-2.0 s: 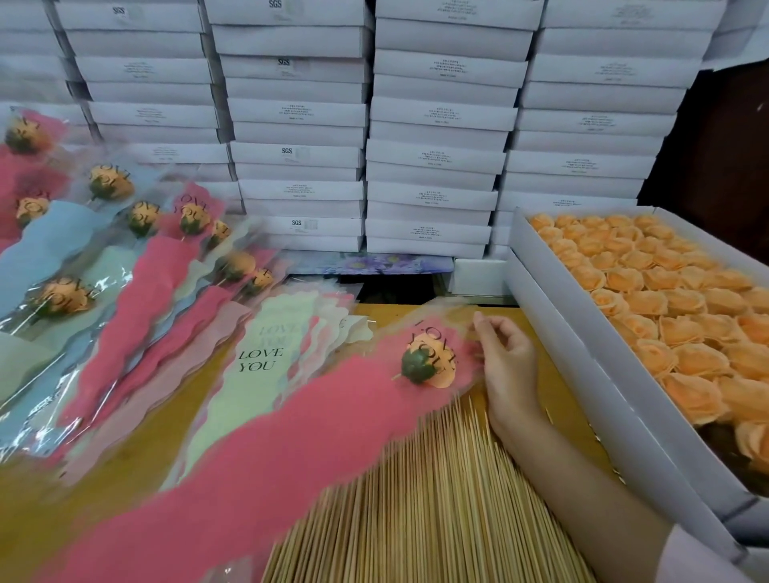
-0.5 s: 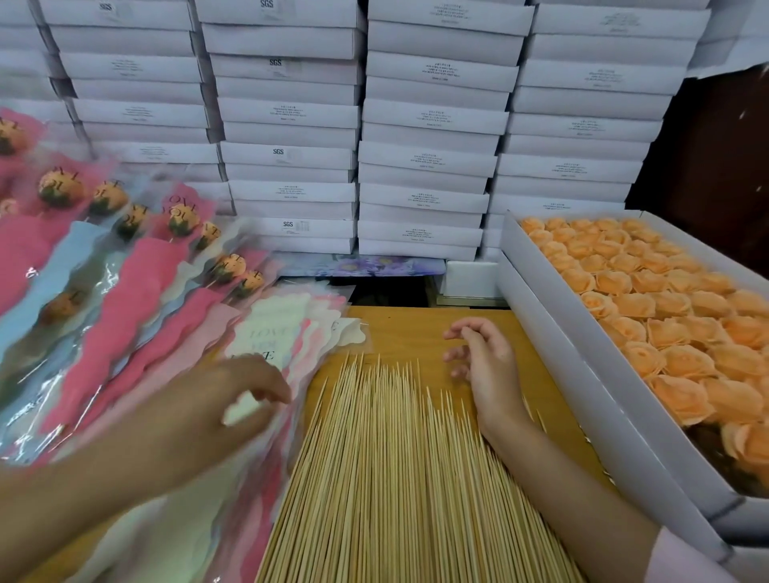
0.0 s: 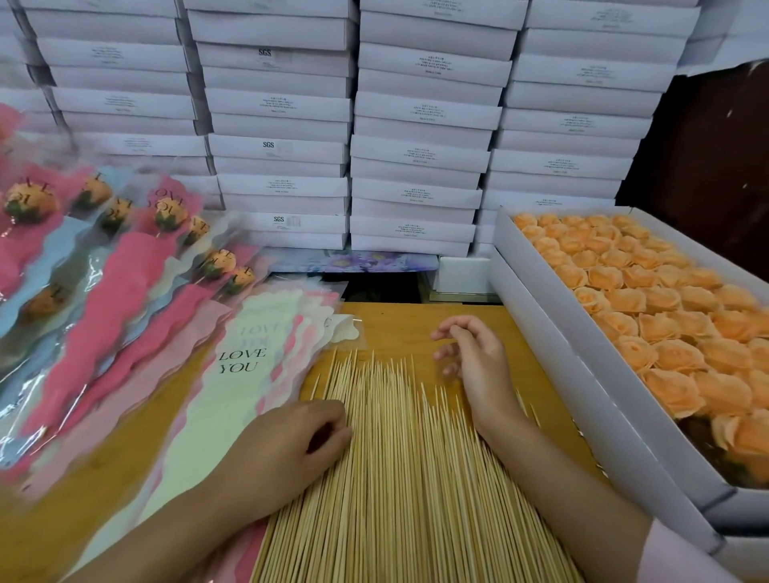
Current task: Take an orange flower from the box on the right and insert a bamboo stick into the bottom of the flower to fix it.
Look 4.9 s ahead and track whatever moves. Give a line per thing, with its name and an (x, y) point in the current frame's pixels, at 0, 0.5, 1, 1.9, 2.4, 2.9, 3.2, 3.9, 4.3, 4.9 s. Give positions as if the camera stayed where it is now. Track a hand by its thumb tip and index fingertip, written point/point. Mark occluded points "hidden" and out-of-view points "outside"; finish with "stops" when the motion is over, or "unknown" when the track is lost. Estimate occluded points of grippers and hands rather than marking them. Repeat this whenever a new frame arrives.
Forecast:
orange rose head: (745, 435) (745, 435) (745, 435) hidden hidden hidden (384, 418) (343, 385) (336, 386) (333, 386)
right hand: (455, 330)/(438, 330) (392, 317)/(376, 330) unknown

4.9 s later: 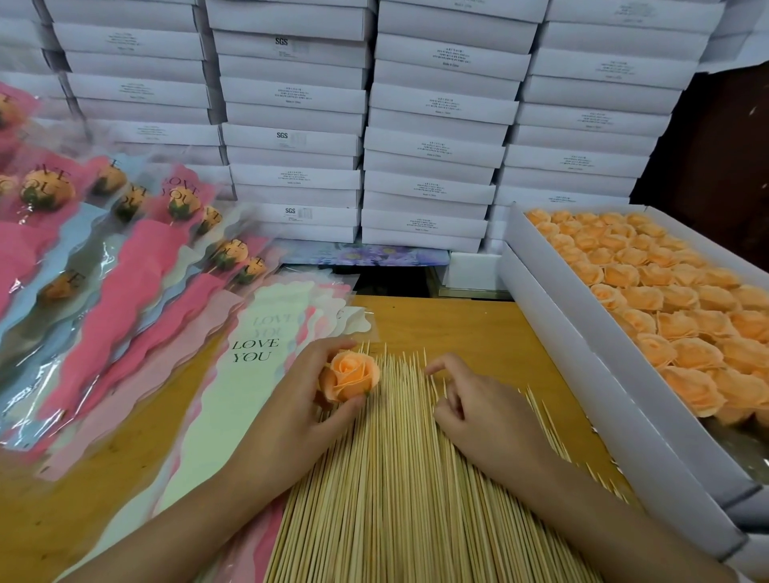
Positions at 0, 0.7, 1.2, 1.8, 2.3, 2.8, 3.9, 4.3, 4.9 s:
orange rose head: (350, 376) (334, 361) (337, 363) (338, 363) (343, 367) (347, 373) (313, 333) (341, 303) (379, 295)
bamboo stick: hidden (442, 492) (446, 480) (446, 479) (449, 481) (461, 483) (439, 460) (441, 440) (455, 428)
left hand: (362, 397)/(364, 349) (341, 370)/(342, 341) (343, 370)/(350, 343) (342, 370)/(355, 338) (347, 372)/(362, 336) (350, 376)/(366, 343) (314, 340)/(326, 331) (264, 312)/(267, 292) (255, 361)/(240, 317)
right hand: (436, 391)/(420, 363) (407, 379)/(396, 349) (384, 402)/(361, 390) (383, 403)/(360, 391) (383, 407)/(362, 404) (383, 410)/(386, 401) (384, 409)/(369, 430) (399, 391)/(381, 405) (421, 377)/(403, 386)

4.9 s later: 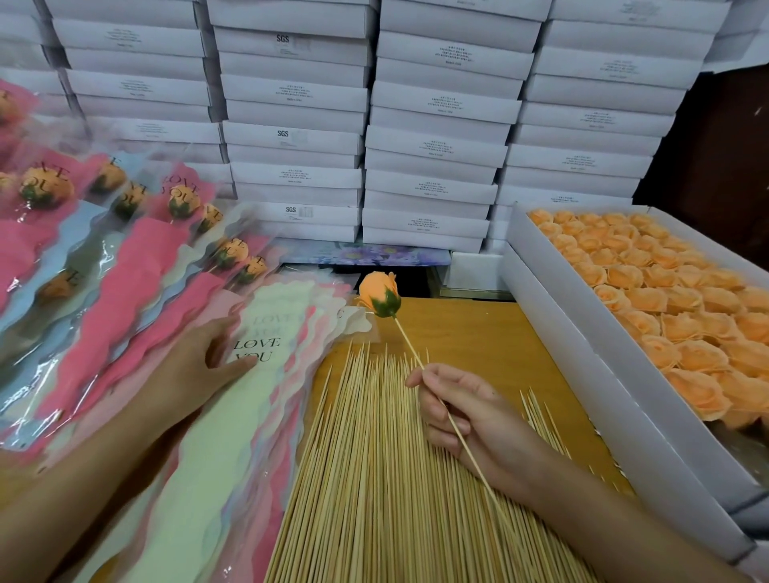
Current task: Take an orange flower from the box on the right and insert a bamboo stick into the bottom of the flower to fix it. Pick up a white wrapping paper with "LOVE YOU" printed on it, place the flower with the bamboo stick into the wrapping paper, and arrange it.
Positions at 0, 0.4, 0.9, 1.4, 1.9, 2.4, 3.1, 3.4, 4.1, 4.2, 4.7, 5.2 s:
orange rose head: (380, 295) (378, 294) (377, 295) (378, 296) (420, 281) (458, 295) (479, 262) (597, 139) (619, 163) (638, 166) (560, 201) (482, 240)
bamboo stick: (457, 430) (455, 430) (454, 431) (456, 430) (467, 419) (470, 426) (449, 426) (481, 301) (471, 290) (477, 285) (446, 315) (397, 365)
white LOVE YOU wrapper: (226, 427) (219, 432) (204, 445) (217, 432) (297, 462) (334, 511) (325, 530) (319, 538) (322, 529) (322, 530) (321, 531) (313, 531)
left hand: (254, 361)/(239, 316) (256, 360)/(246, 321) (249, 349)/(246, 307) (241, 333)/(244, 303) (318, 369)/(328, 314) (351, 380)/(355, 378) (349, 390)/(367, 358) (351, 390)/(342, 381) (339, 376)/(343, 383) (340, 376)/(344, 382) (343, 375)/(345, 383) (343, 371)/(343, 377)
right hand: (422, 378)/(404, 387) (420, 378)/(403, 389) (419, 378)/(400, 389) (419, 377)/(400, 387) (444, 355)/(418, 354) (454, 354)/(427, 338) (456, 333)/(430, 324) (510, 243)/(480, 238) (513, 248)/(490, 242) (521, 244)/(498, 237) (485, 266)/(461, 267) (425, 310)/(411, 315)

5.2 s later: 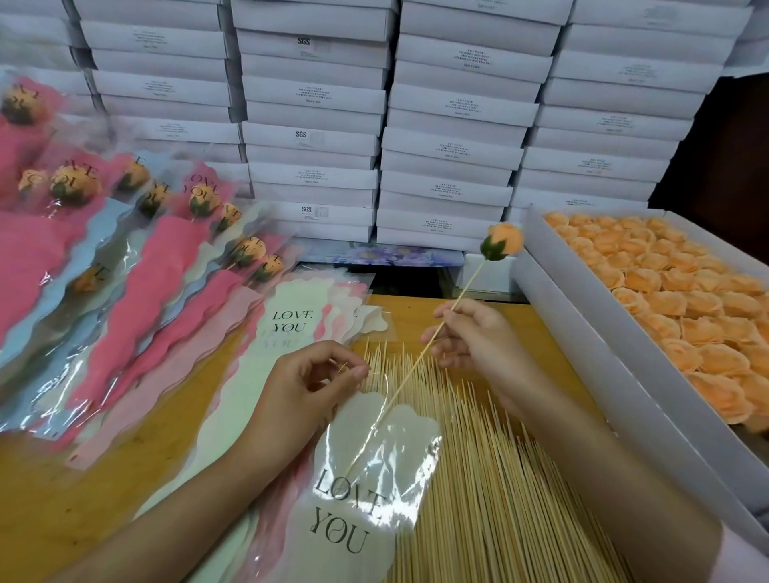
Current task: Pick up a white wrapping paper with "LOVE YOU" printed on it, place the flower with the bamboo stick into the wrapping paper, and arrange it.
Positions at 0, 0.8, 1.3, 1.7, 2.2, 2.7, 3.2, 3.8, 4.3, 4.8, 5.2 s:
orange rose head: (502, 242) (459, 270) (469, 251) (483, 273) (495, 294) (444, 318) (433, 326) (412, 350) (399, 369) (404, 362) (396, 381)
bamboo stick: (416, 364) (384, 383) (395, 401) (394, 413) (399, 425) (381, 436) (372, 434) (360, 446) (355, 456) (361, 440) (351, 459)
white LOVE YOU wrapper: (341, 523) (338, 508) (363, 508) (359, 509) (354, 515) (349, 514) (347, 509) (345, 509) (342, 510) (343, 498) (337, 505)
left hand: (365, 368)/(365, 374) (364, 356)/(365, 327) (388, 431)/(409, 412) (390, 431)/(407, 416) (390, 445)/(408, 429) (388, 431)/(406, 412) (384, 424)/(395, 409) (389, 411)/(399, 389) (385, 409)/(397, 392) (365, 368)/(373, 359) (368, 379)/(374, 371)
right hand: (444, 310)/(431, 315) (398, 338)/(401, 342) (418, 335)/(413, 333) (455, 293)/(468, 281) (497, 286)/(500, 275) (446, 306)/(448, 299) (435, 312)/(432, 308) (421, 319)/(414, 331) (392, 349)/(405, 348) (411, 331)/(419, 333) (414, 330)/(419, 340)

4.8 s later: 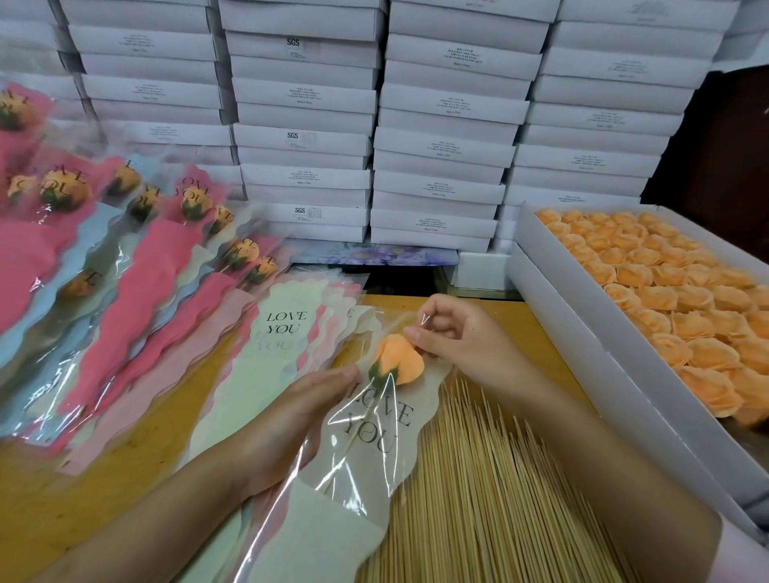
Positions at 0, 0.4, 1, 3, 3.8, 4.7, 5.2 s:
orange rose head: (396, 362) (388, 380) (376, 408) hidden hidden hidden hidden
bamboo stick: (353, 440) (344, 460) (336, 468) hidden hidden hidden hidden
white LOVE YOU wrapper: (336, 499) (330, 506) (311, 504) hidden hidden hidden hidden
left hand: (356, 369)/(366, 359) (360, 379)/(367, 371) (354, 378)/(369, 378) unknown
right hand: (402, 330)/(411, 332) (406, 330)/(411, 340) (406, 331)/(406, 356) unknown

